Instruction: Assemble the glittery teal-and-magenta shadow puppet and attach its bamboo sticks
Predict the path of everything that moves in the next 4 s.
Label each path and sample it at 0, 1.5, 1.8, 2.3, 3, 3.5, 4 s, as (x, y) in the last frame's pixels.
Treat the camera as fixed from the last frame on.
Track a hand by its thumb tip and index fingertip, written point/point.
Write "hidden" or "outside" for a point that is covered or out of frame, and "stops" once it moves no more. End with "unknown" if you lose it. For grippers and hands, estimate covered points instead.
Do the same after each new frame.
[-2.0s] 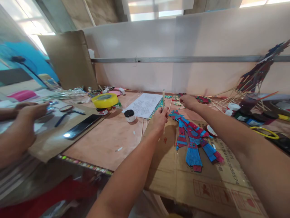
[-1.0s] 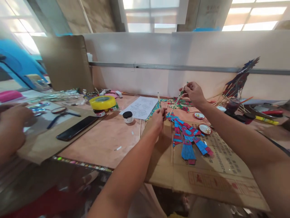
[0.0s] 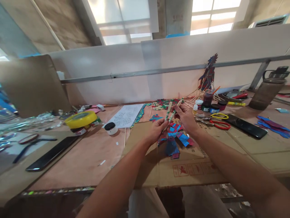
bamboo sticks (pair from a green-printed sleeve): (167, 115) (146, 112) (152, 114) (153, 108) (166, 119) (173, 113) (172, 110)
bamboo stick (from a green-printed sleeve): (173, 115) (166, 125) (167, 126) (170, 122) (170, 121) (176, 111) (176, 111)
left hand: (171, 121)/(168, 126) (149, 110)/(149, 110) (156, 113)/(155, 112) (156, 112)/(159, 117) (169, 122)/(166, 130) (171, 122)/(168, 132) (172, 122)/(166, 128)
right hand: (175, 106)/(173, 109) (167, 113)/(165, 114) (168, 113)/(168, 116) (172, 109)/(171, 110) (167, 114)/(165, 115) (176, 105)/(174, 109) (168, 114)/(162, 122)

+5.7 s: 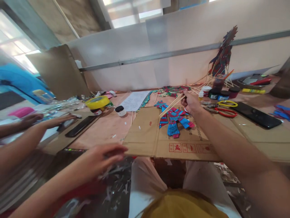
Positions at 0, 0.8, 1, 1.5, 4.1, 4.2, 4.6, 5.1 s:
bamboo sticks (pair from a green-printed sleeve): (171, 105) (169, 106) (161, 106) (154, 112) (139, 121) stops
bamboo stick (from a green-printed sleeve): (174, 105) (169, 107) (161, 107) (154, 114) (159, 106) stops
left hand: (130, 148)/(132, 145) (170, 111)/(168, 117) (160, 112)/(160, 117) (148, 117)/(148, 120) (161, 102)/(163, 105) stops
right hand: (183, 89)/(182, 93) (169, 96)/(171, 102) (173, 95)/(174, 100) (187, 99)/(185, 100) (193, 109)/(190, 111) stops

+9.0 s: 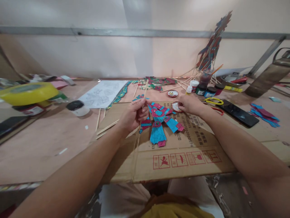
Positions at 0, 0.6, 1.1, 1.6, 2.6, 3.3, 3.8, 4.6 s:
bamboo stick (from a green-printed sleeve): (144, 104) (143, 104) (143, 104) (141, 107) (151, 111) (151, 111) (152, 106) (160, 110)
left hand: (147, 100)/(149, 104) (147, 99)/(148, 104) (146, 99)/(148, 103) (148, 98)/(143, 107) (170, 103)/(164, 109) (170, 104)/(163, 109) (168, 99)/(165, 108) (167, 109)/(169, 112)
right hand: (180, 107)/(180, 106) (180, 107)/(179, 106) (177, 100)/(181, 103) (173, 95)/(175, 93) (167, 103)/(164, 102) (168, 105)/(167, 107) (169, 107)/(170, 108) (171, 104)/(176, 106)

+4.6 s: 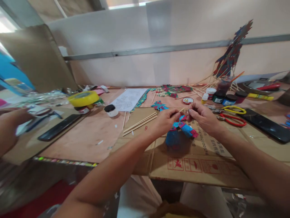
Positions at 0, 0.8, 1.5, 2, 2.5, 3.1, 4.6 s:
left hand: (181, 115)/(183, 118) (179, 121)/(183, 123) stops
right hand: (185, 111)/(189, 113) (182, 117)/(184, 119) (182, 118)/(183, 120) (182, 118)/(183, 120) (182, 118)/(183, 120) (182, 119)/(182, 120) (183, 120)/(182, 120)

